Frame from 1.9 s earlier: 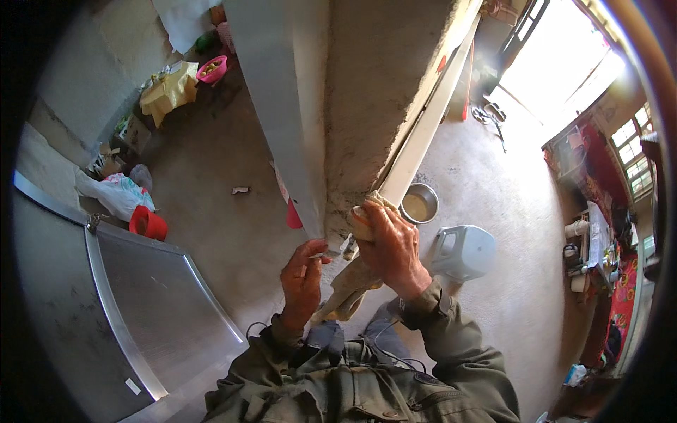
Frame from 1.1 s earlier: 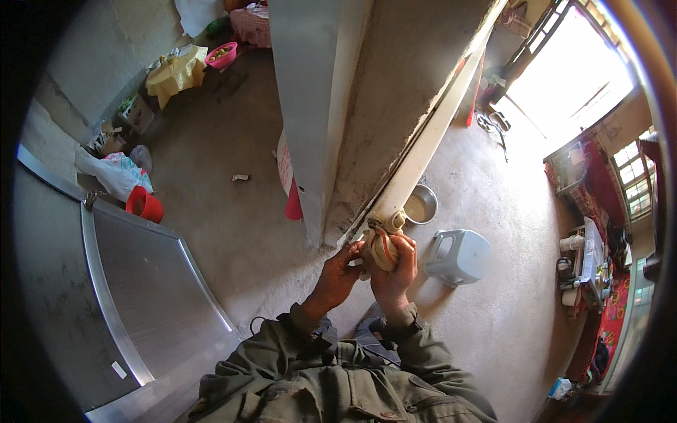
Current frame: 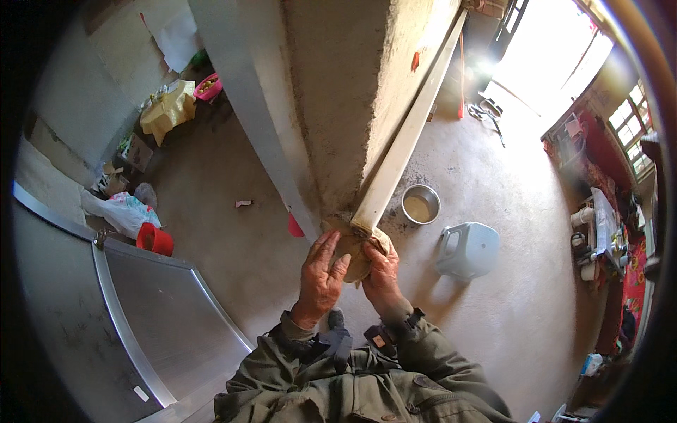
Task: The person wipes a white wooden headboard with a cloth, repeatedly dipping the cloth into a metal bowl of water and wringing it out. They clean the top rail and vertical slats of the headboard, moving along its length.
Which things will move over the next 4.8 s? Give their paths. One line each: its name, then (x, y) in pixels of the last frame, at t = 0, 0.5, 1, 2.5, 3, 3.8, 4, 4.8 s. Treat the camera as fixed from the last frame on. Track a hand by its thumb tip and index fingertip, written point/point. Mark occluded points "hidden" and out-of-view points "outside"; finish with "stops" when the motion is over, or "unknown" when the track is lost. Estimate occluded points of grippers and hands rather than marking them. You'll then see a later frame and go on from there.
beige cleaning cloth: (354, 252) (384, 255) (380, 253) (429, 116) (393, 177) (414, 168) (416, 153) (404, 179)
left hand: (347, 256)/(337, 230) (375, 248)/(378, 220) (358, 239)/(374, 219) (368, 229)/(378, 209) (365, 221)/(374, 202) (381, 213)/(390, 192) stops
right hand: (367, 240)/(368, 228) (389, 245)/(390, 233) (390, 244)/(391, 233) (411, 110)/(416, 99) (374, 203)/(383, 185) (393, 171)/(397, 156) (404, 152)/(401, 143) (384, 180)/(384, 170)

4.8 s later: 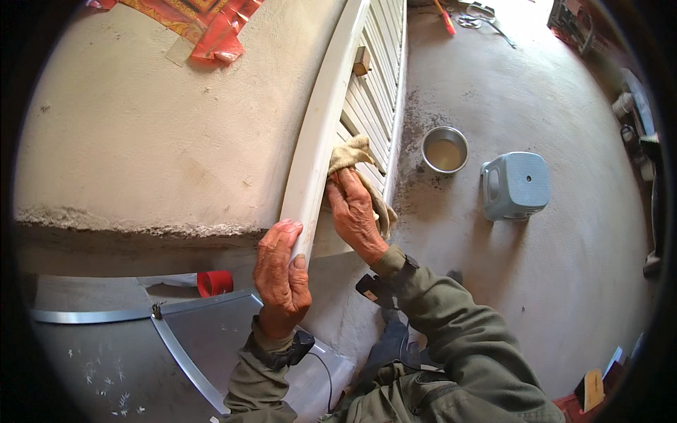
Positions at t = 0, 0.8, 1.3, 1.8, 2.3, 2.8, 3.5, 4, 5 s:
beige cleaning cloth: (358, 169) (352, 224) (374, 232) (380, 234) (387, 272) (351, 242) (355, 256) (368, 252) (436, 272)
left hand: (297, 256)/(296, 228) (294, 248)/(296, 225) (291, 251)/(295, 229) (310, 291)/(313, 277) (366, 276)/(363, 262) (335, 252)/(314, 237) (351, 264)/(333, 248) (376, 247)/(371, 238) (383, 251)/(380, 237)
right hand: (330, 184)/(325, 170) (317, 239)/(316, 218) (351, 231)/(352, 225) (391, 217)/(380, 209) (415, 261)/(394, 242) (354, 258)/(348, 236) (369, 248)/(367, 244) (364, 261)/(367, 249) (445, 270)/(443, 256)

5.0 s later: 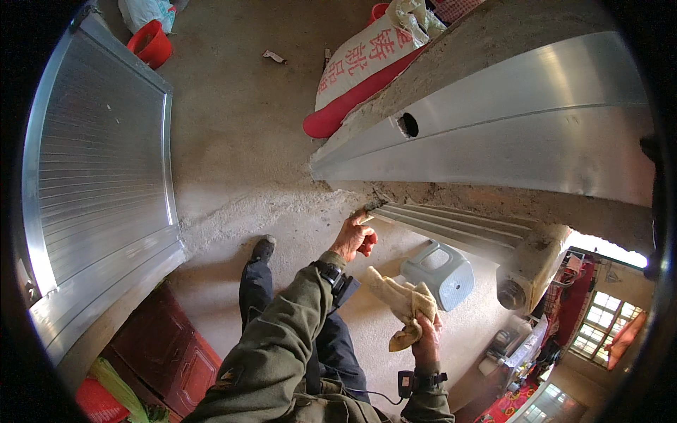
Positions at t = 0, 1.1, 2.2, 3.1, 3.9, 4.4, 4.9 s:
beige cleaning cloth: (405, 305) (388, 311) (382, 308) stops
left hand: (372, 231)/(377, 214) (372, 210)/(363, 209) (372, 208)/(361, 208) (300, 233)/(300, 232) (339, 228)/(344, 209) (345, 219)/(349, 200) (382, 299)/(379, 291)
right hand: (421, 314)/(421, 298) (402, 325)/(403, 314) (394, 322)/(395, 311) (394, 321)/(397, 305) (391, 321)/(394, 308) (390, 320)/(392, 308) (387, 316)/(389, 301)

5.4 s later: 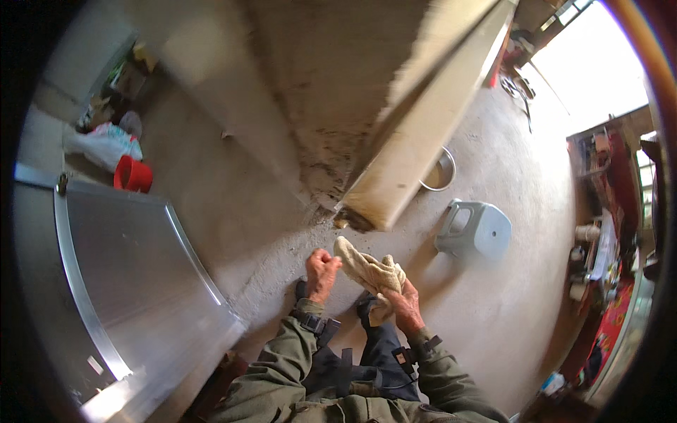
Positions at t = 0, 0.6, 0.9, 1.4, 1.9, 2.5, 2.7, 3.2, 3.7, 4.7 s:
beige cleaning cloth: (372, 272) (390, 273) (394, 255) (415, 255) (437, 131) (423, 101) (379, 145) (401, 129) (444, 84) (427, 98)
left hand: (343, 257)/(333, 263) (386, 281)/(385, 260) (385, 262)/(384, 237) (395, 275)/(423, 262) (374, 214)/(426, 168) (343, 192)/(355, 143) (333, 174)/(339, 137) (298, 171)/(299, 144) (306, 181)/(305, 155) (306, 184)/(308, 159)
right hand: (385, 289)/(387, 273) (389, 293)/(390, 273) (414, 266)/(406, 254) (425, 238)/(405, 232) (414, 138)/(412, 117) (423, 84)/(419, 81) (385, 126)/(385, 116) (414, 104)/(399, 98) (452, 73)/(442, 68) (425, 83)/(415, 81)

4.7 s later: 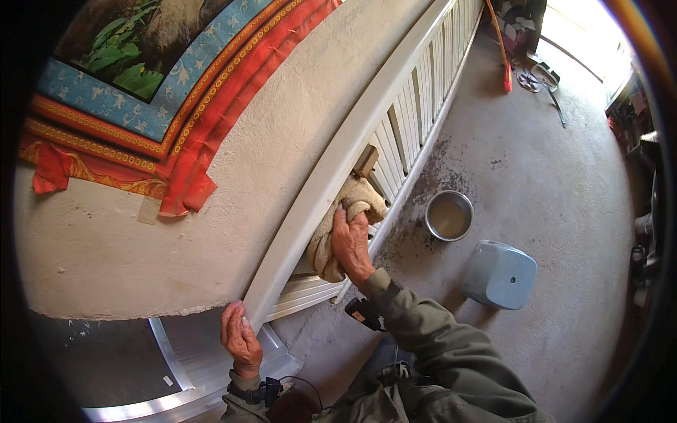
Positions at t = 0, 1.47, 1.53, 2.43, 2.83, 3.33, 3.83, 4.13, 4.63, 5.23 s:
beige cleaning cloth: (345, 220) (345, 217) (347, 217) (333, 240) (343, 248) (322, 259) (304, 293) (323, 290) (337, 247) (336, 234)
left hand: (242, 320)/(243, 307) (241, 320)/(241, 306) (242, 320)/(242, 306) (241, 319)/(241, 305) (244, 314)/(245, 299) (251, 309)/(250, 296) (252, 308)/(251, 294) (251, 310)/(250, 296) (249, 314)/(251, 300) (247, 319)/(248, 305)
right hand: (337, 209)/(334, 205) (335, 208)/(334, 199) (337, 209)/(335, 201) (313, 237)/(314, 224) (333, 236)/(334, 236) (310, 245)/(314, 244) (290, 286)/(293, 279) (315, 280)/(316, 281) (331, 238)/(330, 237) (326, 231)/(326, 227)

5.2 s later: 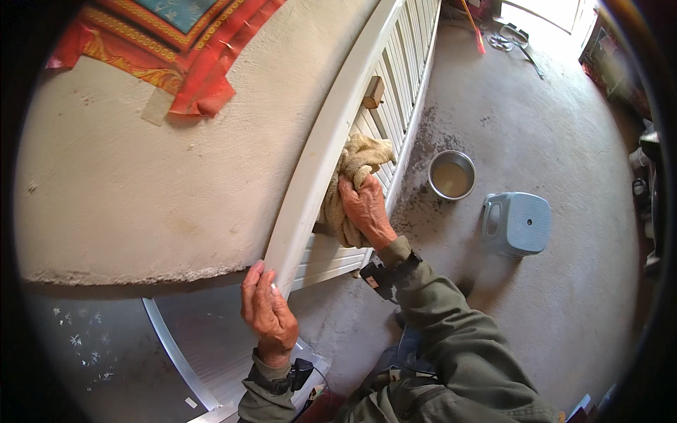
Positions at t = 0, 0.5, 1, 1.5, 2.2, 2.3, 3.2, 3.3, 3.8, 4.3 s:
beige cleaning cloth: (353, 180) (372, 241) (398, 204) (402, 183) (381, 237) (391, 214) (372, 149) (372, 151) (376, 141) (362, 196)
left hand: (270, 289)/(270, 271) (264, 301)/(262, 282) (266, 299)/(259, 289) (268, 292)/(258, 285) (263, 297)/(255, 287) (265, 297)/(257, 287) (266, 301)/(261, 284) stops
right hand: (343, 177)/(342, 176) (367, 232)/(367, 239) (392, 196)/(395, 199) (395, 182)/(394, 191) (376, 230)/(376, 229) (383, 209)/(382, 210) (344, 166)/(344, 145) (343, 169)/(342, 149) (352, 150)/(350, 135) (336, 230)/(330, 214)

